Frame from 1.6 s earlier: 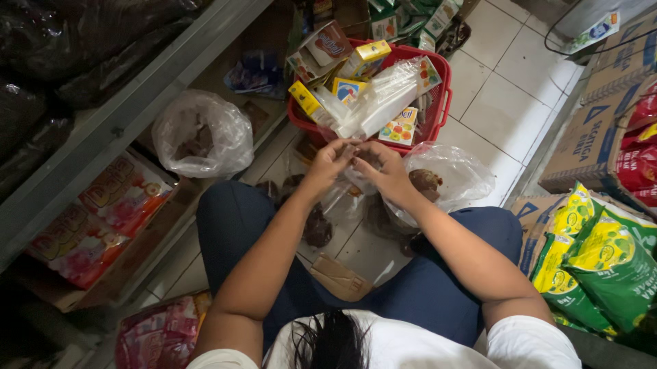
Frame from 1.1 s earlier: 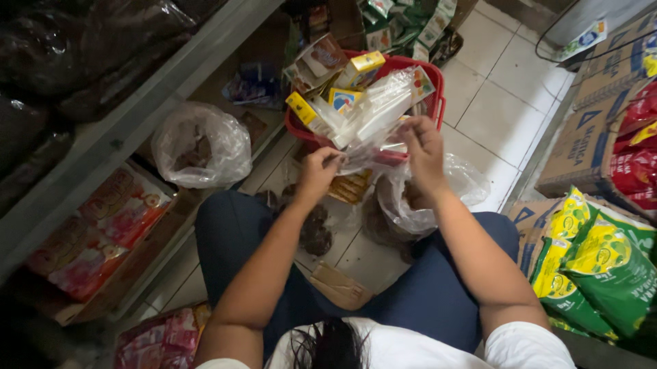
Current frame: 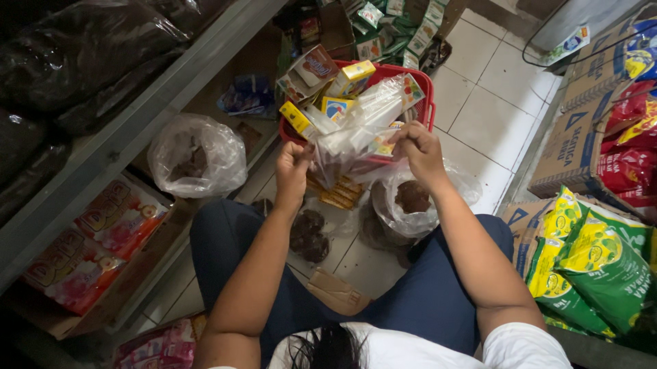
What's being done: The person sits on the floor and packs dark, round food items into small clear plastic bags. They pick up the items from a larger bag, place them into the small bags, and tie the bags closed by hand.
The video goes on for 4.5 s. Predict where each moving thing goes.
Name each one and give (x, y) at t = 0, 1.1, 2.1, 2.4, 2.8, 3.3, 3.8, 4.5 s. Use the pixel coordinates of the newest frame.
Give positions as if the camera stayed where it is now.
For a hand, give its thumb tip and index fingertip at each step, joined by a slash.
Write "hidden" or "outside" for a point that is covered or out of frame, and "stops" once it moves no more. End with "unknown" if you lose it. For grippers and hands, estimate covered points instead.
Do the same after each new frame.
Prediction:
small clear plastic bag: (352, 159) (347, 162) (348, 157) (350, 155) (346, 197) (356, 177) (364, 176) (360, 196)
left hand: (310, 148)/(305, 159) (256, 139)/(252, 143) (259, 139)/(256, 147) (265, 144)/(264, 146) (340, 167)/(336, 166) (322, 162)/(328, 165) (341, 186)/(350, 172) (341, 195)/(339, 185)
right hand: (401, 141)/(395, 142) (440, 135)/(443, 134) (441, 131)/(438, 134) (441, 131)/(438, 124) (354, 179)/(355, 169) (373, 168)/(376, 162) (387, 154)/(384, 153) (422, 211)/(414, 206)

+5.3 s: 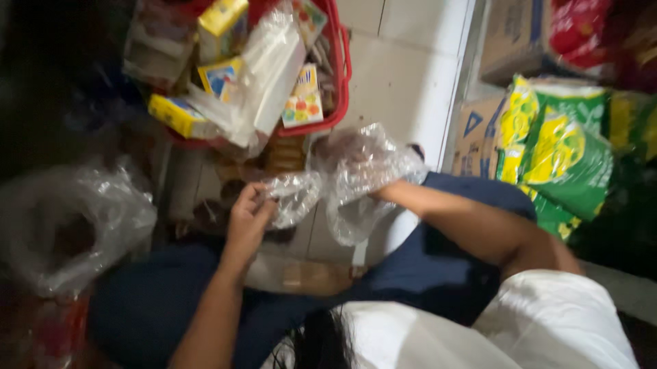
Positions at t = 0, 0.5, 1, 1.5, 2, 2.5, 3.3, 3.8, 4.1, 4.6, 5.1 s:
small clear plastic bag: (292, 198) (289, 199) (281, 201) (282, 186) (282, 186) (280, 204) (241, 187) (245, 188) (246, 188) (254, 179) (255, 182)
round brown palm sugar block: hidden hidden hidden (377, 168) (330, 174) (291, 177) (295, 193) (301, 193) (305, 194) (298, 182) (300, 176)
left hand: (274, 202)/(272, 193) (273, 203)/(272, 197) (264, 203)/(263, 196) (267, 191)/(263, 184) (259, 186)/(259, 180) (256, 185)/(260, 175) (262, 211)/(260, 193) (283, 209)/(279, 196) (289, 205)/(285, 193) (273, 193)/(262, 195) (276, 198)/(270, 197)
right hand: (337, 181)/(329, 170) (341, 182)/(335, 172) (363, 197)/(361, 188) (375, 184)/(372, 177) (342, 209)/(332, 168) (304, 212)/(287, 166) (296, 219)/(281, 184) (297, 212)/(273, 181) (299, 211)/(283, 186) (292, 208)/(291, 170) (293, 205)/(291, 170)

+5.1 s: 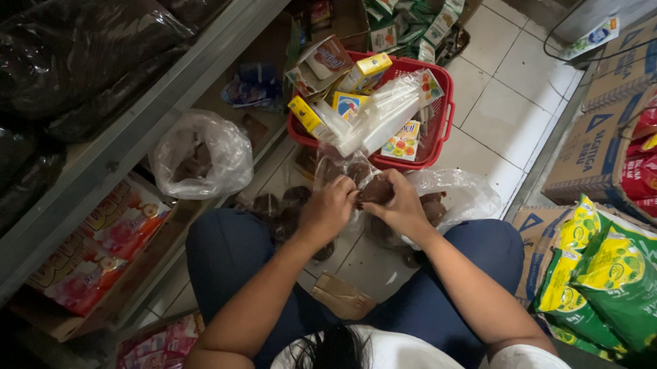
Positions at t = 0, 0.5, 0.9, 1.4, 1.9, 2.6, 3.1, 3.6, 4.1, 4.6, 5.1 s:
small clear plastic bag: (345, 174) (339, 184) (349, 201) (356, 205) (371, 215) (364, 197) (339, 195) (349, 194) (341, 179) (386, 205) (397, 208)
round brown palm sugar block: (376, 190) (372, 196) hidden hidden hidden (363, 216) (351, 207) (356, 206) (344, 202) hidden hidden
left hand: (355, 194)/(350, 191) (371, 205)/(372, 206) (334, 179)/(337, 175) (347, 194)/(350, 191) (373, 240)/(365, 183) (345, 196)/(346, 203) (325, 169)/(337, 174) (344, 178)/(360, 173) (333, 176)/(342, 173) (378, 226)/(381, 232) (389, 214)/(386, 224)
right hand: (365, 207)/(376, 179) (367, 207)/(375, 191) (364, 200)/(365, 186) (353, 204)/(348, 203) (363, 216)/(354, 217) (378, 209)/(391, 149) (357, 236)/(358, 198) (370, 214)/(358, 191) (362, 211)/(365, 175) (403, 180)/(389, 174) (451, 154)/(441, 166)

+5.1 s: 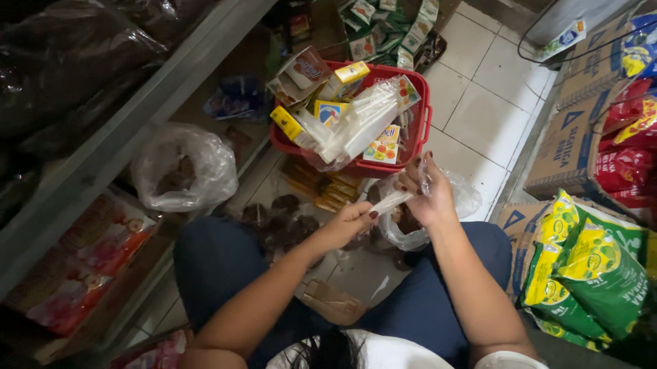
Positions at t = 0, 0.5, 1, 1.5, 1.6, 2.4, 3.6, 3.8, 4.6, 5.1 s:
small clear plastic bag: (382, 208) (352, 208) (352, 215) (361, 218) (361, 223) (374, 194) (381, 189) (367, 223) (351, 206) (358, 204)
round brown palm sugar block: hidden hidden hidden hidden hidden (392, 197) (390, 185) (365, 229) hidden hidden
left hand: (375, 215)/(373, 225) (347, 216)/(352, 213) (342, 228)/(337, 224) (352, 226)/(352, 210) (354, 228)/(353, 212) (346, 200)/(349, 194) (340, 194)/(339, 194) (348, 198)/(350, 194) (343, 192)/(341, 184) (348, 200)/(352, 186)
right hand: (430, 152)/(421, 165) (364, 217)/(357, 192) (381, 222)/(377, 219) (385, 221)/(384, 233) (379, 225)/(379, 239) (352, 241)/(340, 243) (360, 222)/(352, 215) (373, 226)/(364, 194) (350, 208)/(349, 201) (357, 203)/(358, 194)

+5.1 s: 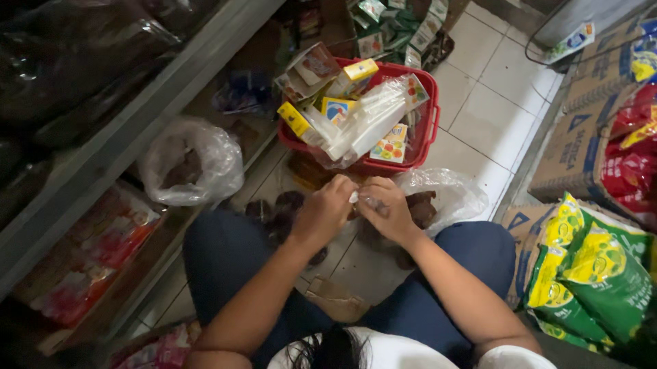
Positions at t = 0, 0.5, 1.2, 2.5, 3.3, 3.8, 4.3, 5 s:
small clear plastic bag: (361, 205) (353, 208) (350, 208) (357, 211) (356, 215) (358, 211) (353, 218) (344, 212)
left hand: (352, 200)/(355, 186) (349, 215)/(350, 195) (347, 199)/(343, 200) (350, 206)/(353, 192) (347, 206)/(353, 194) (350, 199)/(359, 185) (350, 194)/(348, 197) (345, 193)/(342, 195)

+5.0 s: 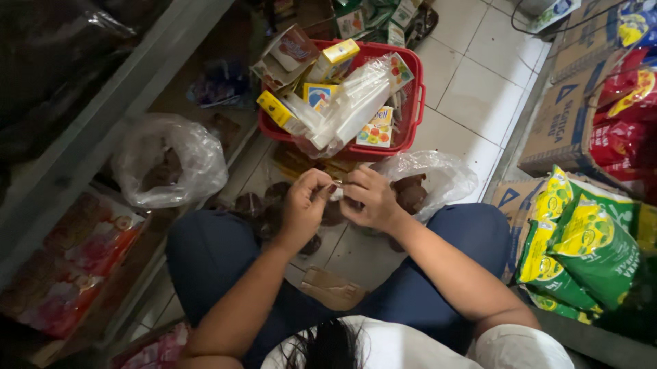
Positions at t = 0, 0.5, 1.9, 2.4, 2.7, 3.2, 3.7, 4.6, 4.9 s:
small clear plastic bag: (334, 205) (337, 202) (319, 215) (300, 229) (292, 238) hidden hidden hidden hidden
round brown palm sugar block: (332, 211) hidden (320, 224) (297, 234) (292, 239) hidden hidden hidden hidden
left hand: (332, 186)/(330, 189) (348, 193)/(333, 184) (281, 166)/(276, 156) (266, 180)/(266, 172) (256, 183)/(256, 177) (264, 181)/(262, 175) (293, 172)/(286, 160) (321, 171)/(306, 158) (323, 173)/(306, 156)
right hand: (343, 197)/(343, 190) (345, 199)/(348, 191) (321, 220)/(312, 205) (300, 219)/(296, 202) (278, 212)/(277, 192) (287, 241)/(282, 227) (293, 184)/(285, 170) (322, 133)/(326, 125) (322, 137)/(327, 133)

